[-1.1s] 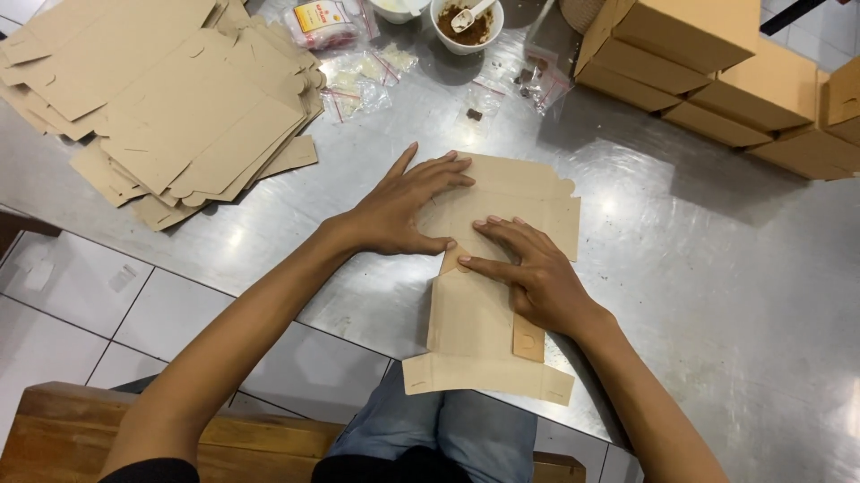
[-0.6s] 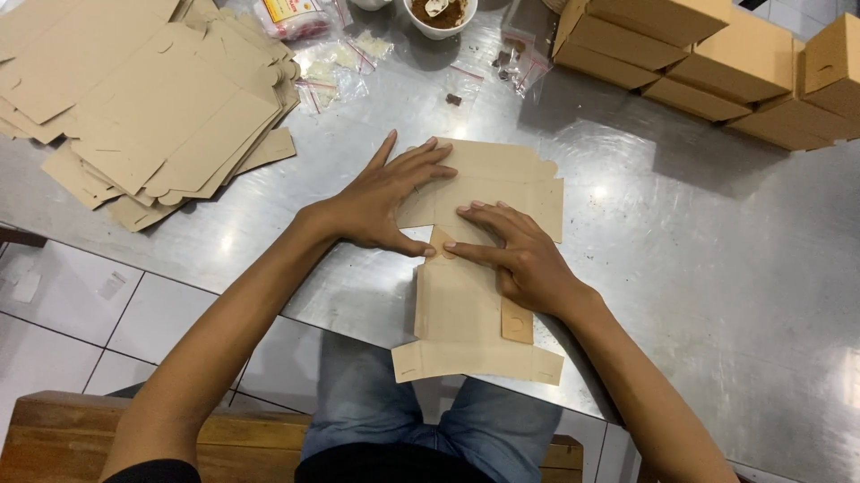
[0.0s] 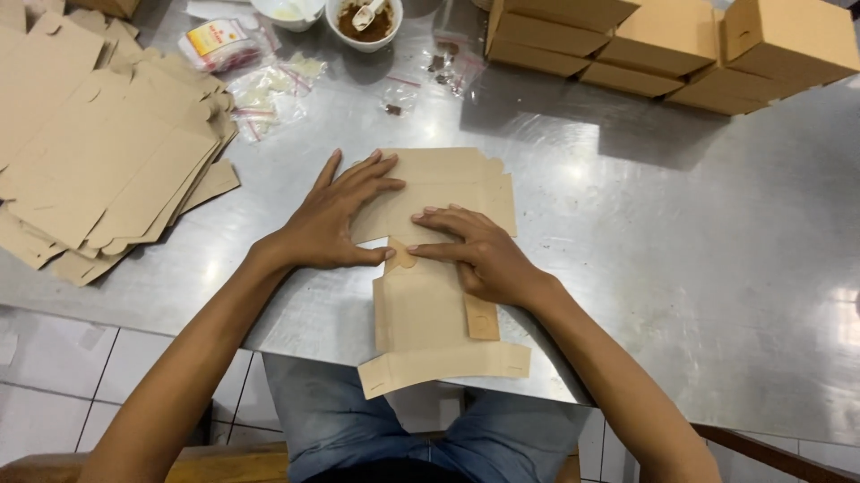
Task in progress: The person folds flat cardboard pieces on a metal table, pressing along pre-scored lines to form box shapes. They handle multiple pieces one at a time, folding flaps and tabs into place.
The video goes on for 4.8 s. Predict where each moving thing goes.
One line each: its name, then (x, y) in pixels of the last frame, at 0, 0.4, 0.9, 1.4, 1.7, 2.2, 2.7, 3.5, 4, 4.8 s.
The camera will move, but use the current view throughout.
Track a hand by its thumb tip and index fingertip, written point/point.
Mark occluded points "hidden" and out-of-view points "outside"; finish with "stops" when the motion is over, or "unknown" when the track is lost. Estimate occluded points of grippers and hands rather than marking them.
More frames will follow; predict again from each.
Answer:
flat brown cardboard box blank: (438, 264) (442, 263) (436, 260) (433, 259) (438, 263) (452, 255) (429, 220) (441, 193) (444, 195) (428, 216)
left hand: (392, 259)/(404, 189) (394, 274)/(406, 193) (395, 255)/(405, 194) (386, 262)/(400, 228) (380, 263)/(392, 250) (375, 250)/(370, 224) (383, 239)/(367, 220) (473, 192)/(476, 130) (473, 209)/(478, 148) (469, 211)/(465, 170)
right hand: (457, 246)/(409, 252) (454, 243)/(413, 251) (453, 243)/(412, 248) (498, 241)/(448, 225) (503, 255)/(477, 246) (526, 215)/(524, 197) (478, 210)/(490, 211) (493, 194)/(509, 206) (505, 186)/(509, 186) (505, 216)/(500, 221)

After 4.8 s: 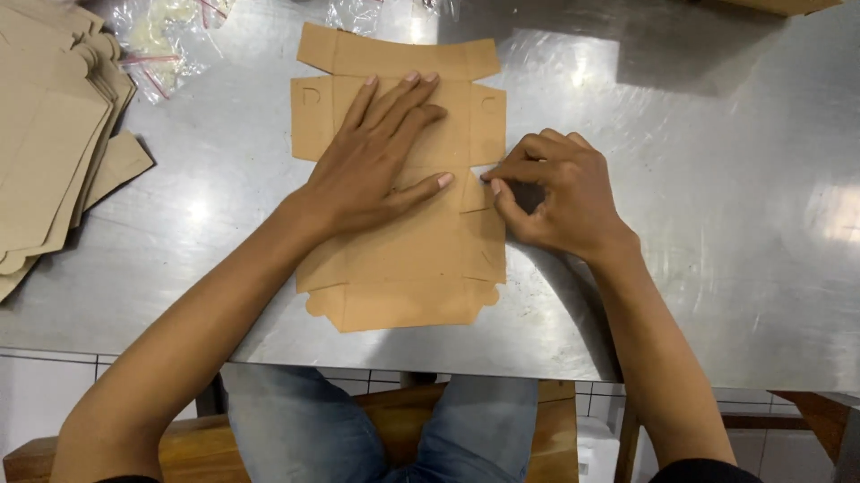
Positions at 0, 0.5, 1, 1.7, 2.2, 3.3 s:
right hand: (497, 180)/(490, 184) (511, 187)/(482, 172) (452, 210)/(477, 112) (461, 164)/(479, 105) (455, 205)/(472, 110) (462, 172)/(478, 111)

